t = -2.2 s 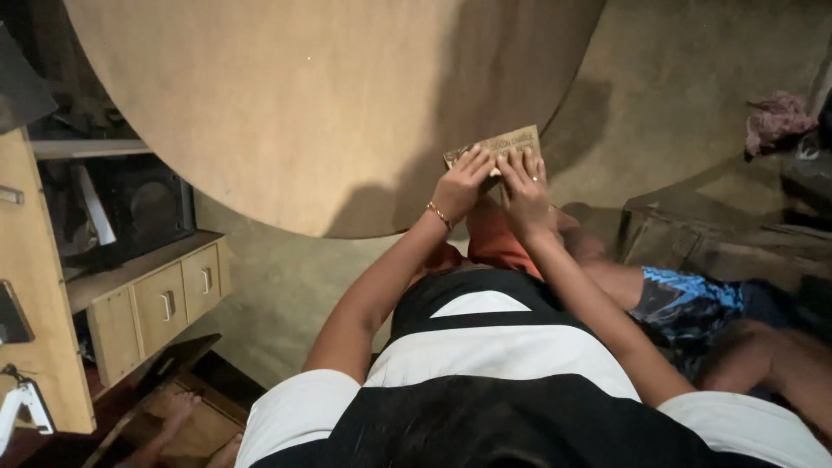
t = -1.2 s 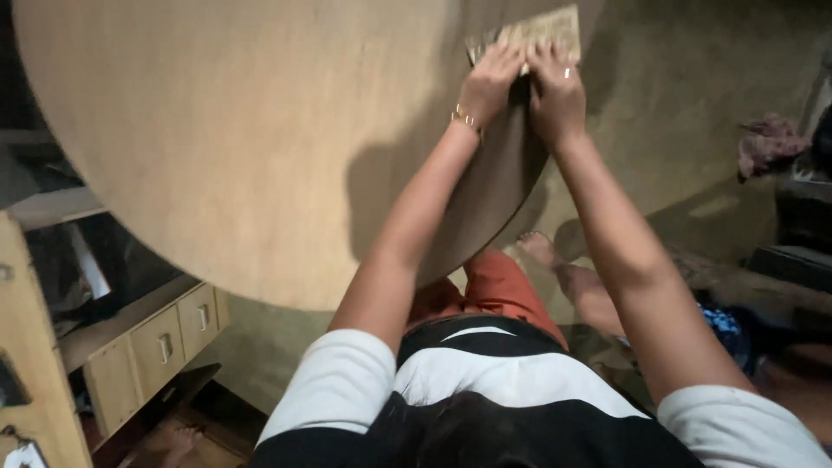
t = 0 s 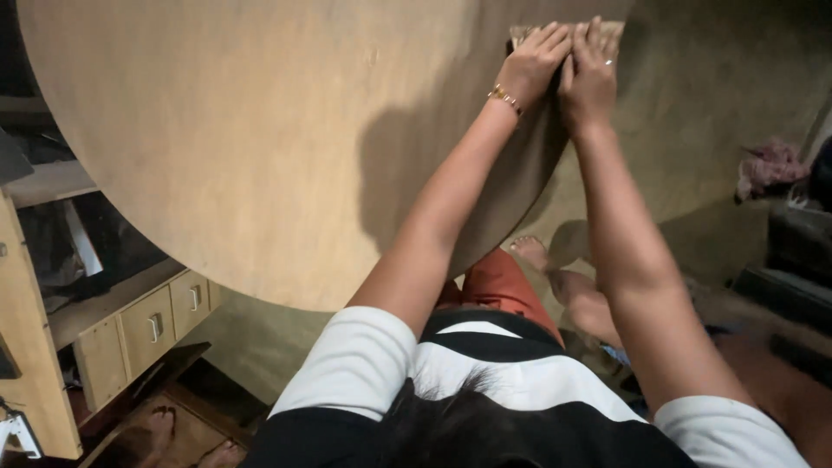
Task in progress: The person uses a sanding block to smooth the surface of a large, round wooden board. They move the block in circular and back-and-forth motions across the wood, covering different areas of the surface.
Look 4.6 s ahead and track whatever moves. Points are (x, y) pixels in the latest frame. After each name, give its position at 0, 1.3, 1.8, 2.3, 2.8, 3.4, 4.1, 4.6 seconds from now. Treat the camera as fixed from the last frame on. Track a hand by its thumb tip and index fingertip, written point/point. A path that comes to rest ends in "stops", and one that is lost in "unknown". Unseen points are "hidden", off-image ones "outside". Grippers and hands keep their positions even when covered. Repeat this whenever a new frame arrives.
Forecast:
tan sandpaper sanding block: (566, 43) (426, 151) outside (393, 235) (384, 252) (369, 51) (344, 288) (326, 200)
left hand: (560, 55)/(576, 32) (414, 164)/(416, 147) (407, 22)/(406, 1) (383, 256)/(387, 240) (372, 266)/(380, 254) (362, 69)/(374, 64) (338, 303)/(343, 295) (314, 212)/(327, 200)
right hand: (571, 56)/(579, 23) (434, 169)/(422, 145) (428, 27)/outside (395, 260)/(385, 247) (387, 262)/(376, 250) (373, 69)/(356, 45) (343, 310)/(328, 300) (338, 222)/(312, 201)

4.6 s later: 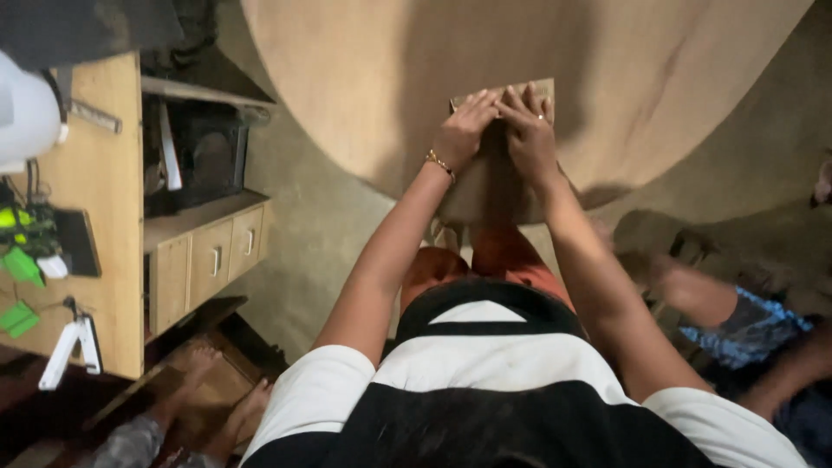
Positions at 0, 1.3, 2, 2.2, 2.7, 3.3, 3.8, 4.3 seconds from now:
tan sandpaper sanding block: (503, 104) (428, 196) (450, 14) (439, 57) (393, 171) outside (358, 100) (372, 70)
left hand: (479, 120)/(500, 106) (412, 210)/(420, 205) (434, 30)/(448, 8) (416, 79)/(430, 54) (377, 183)/(384, 176) (351, 13)/outside (340, 124)/(349, 100) (361, 76)/(369, 63)
right hand: (513, 128)/(494, 100) (426, 214)/(417, 195) (460, 40)/(434, 10) (451, 88)/(422, 68) (394, 189)/(377, 173) (370, 12)/outside (353, 128)/(338, 104) (369, 86)/(350, 63)

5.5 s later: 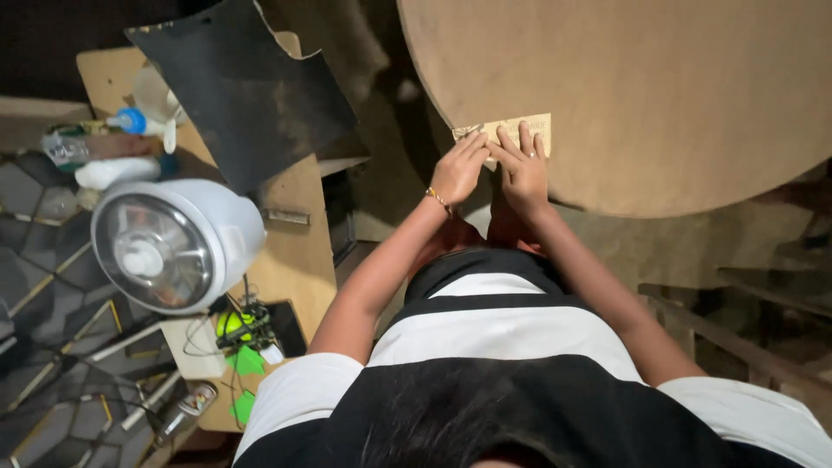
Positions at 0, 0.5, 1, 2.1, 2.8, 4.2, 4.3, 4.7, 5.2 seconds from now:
tan sandpaper sanding block: (503, 138) outside outside outside (459, 55) (498, 82) (498, 86) outside outside
left hand: (483, 156)/(488, 150) outside outside outside (436, 78)/(439, 69) (471, 101)/(480, 87) (474, 98)/(481, 89) outside outside
right hand: (502, 156)/(487, 140) outside outside outside (449, 83)/(440, 64) (493, 124)/(477, 92) (496, 125)/(479, 89) outside outside

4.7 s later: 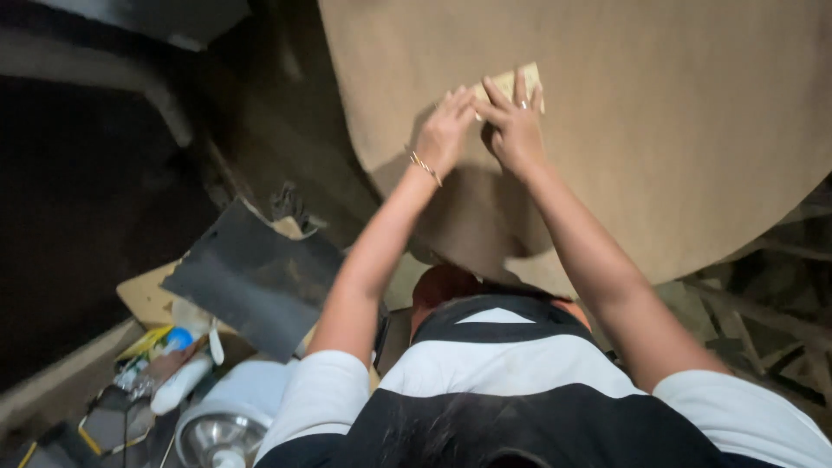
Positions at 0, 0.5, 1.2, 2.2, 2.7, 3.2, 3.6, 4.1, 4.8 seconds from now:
tan sandpaper sanding block: (499, 94) (502, 35) (556, 179) (619, 194) (622, 121) (616, 26) (674, 216) (683, 120) (721, 121)
left hand: (464, 121)/(479, 101) (470, 71)/(483, 46) (534, 203)/(539, 192) (599, 228)/(604, 212) (598, 155)/(604, 131) (568, 68)/(591, 39) (659, 241)/(657, 231) (635, 146)/(660, 128) (684, 162)/(702, 141)
right hand: (493, 129)/(471, 100) (504, 79)/(484, 57) (550, 203)/(535, 190) (614, 235)/(600, 207) (625, 155)/(603, 127) (624, 78)/(601, 49) (669, 249)/(657, 230) (695, 157)/(673, 132) (727, 172)/(705, 140)

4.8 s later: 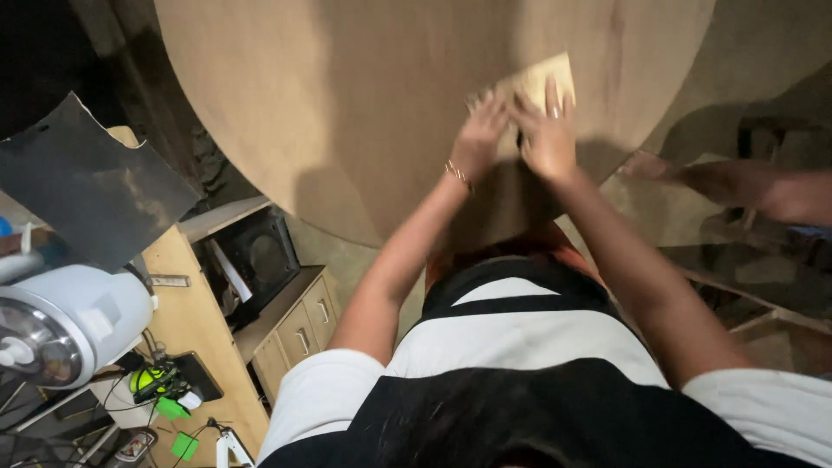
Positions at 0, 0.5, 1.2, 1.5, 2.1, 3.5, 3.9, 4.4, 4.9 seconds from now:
tan sandpaper sanding block: (524, 87) (544, 143) outside (584, 95) (607, 26) outside outside (672, 7) outside
left hand: (498, 127)/(511, 107) (522, 171)/(527, 165) (535, 14)/outside (550, 126)/(569, 110) (578, 58)/(593, 38) outside outside (645, 57)/(657, 25) outside
right hand: (525, 141)/(504, 102) (546, 171)/(525, 157) (569, 1)/outside (591, 118)/(580, 104) (615, 55)/(604, 24) outside outside (693, 37)/(675, 16) outside

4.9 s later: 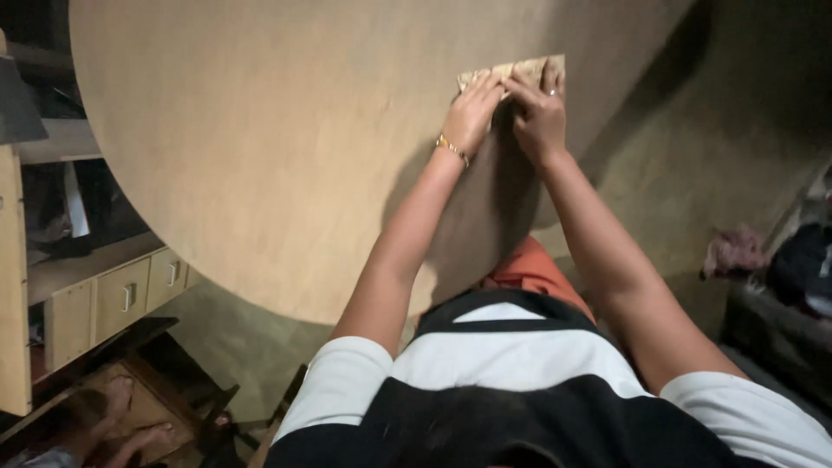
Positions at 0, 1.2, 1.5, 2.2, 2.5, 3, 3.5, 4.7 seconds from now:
tan sandpaper sanding block: (512, 79) (467, 155) (449, 24) (454, 158) (452, 170) outside outside outside
left hand: (491, 99)/(505, 84) (453, 171)/(461, 161) (428, 50)/(444, 20) (447, 192)/(448, 180) (448, 190)/(444, 185) (376, 17)/outside (400, 41)/(399, 5) (468, 4)/outside
right hand: (522, 108)/(504, 78) (473, 173)/(457, 158) (460, 49)/(436, 25) (463, 185)/(448, 174) (460, 186)/(446, 176) outside (440, 31)/(404, 13) outside

